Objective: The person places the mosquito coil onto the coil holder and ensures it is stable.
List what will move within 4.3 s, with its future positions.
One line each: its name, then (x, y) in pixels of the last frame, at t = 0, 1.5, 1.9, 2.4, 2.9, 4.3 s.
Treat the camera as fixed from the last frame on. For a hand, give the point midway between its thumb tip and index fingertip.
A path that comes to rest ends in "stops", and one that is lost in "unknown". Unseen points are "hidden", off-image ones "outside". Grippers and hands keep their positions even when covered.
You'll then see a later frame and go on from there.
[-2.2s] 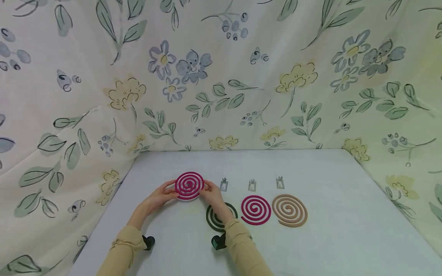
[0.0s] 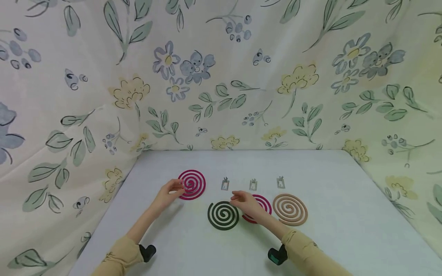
dark green mosquito coil: (223, 215) (223, 215) (223, 216) (225, 207) (226, 196) (228, 175)
left hand: (182, 187) (213, 216) (214, 218) (214, 209) (215, 198) (216, 179)
right hand: (231, 199) (235, 222) (235, 220) (235, 210) (240, 196) (240, 180)

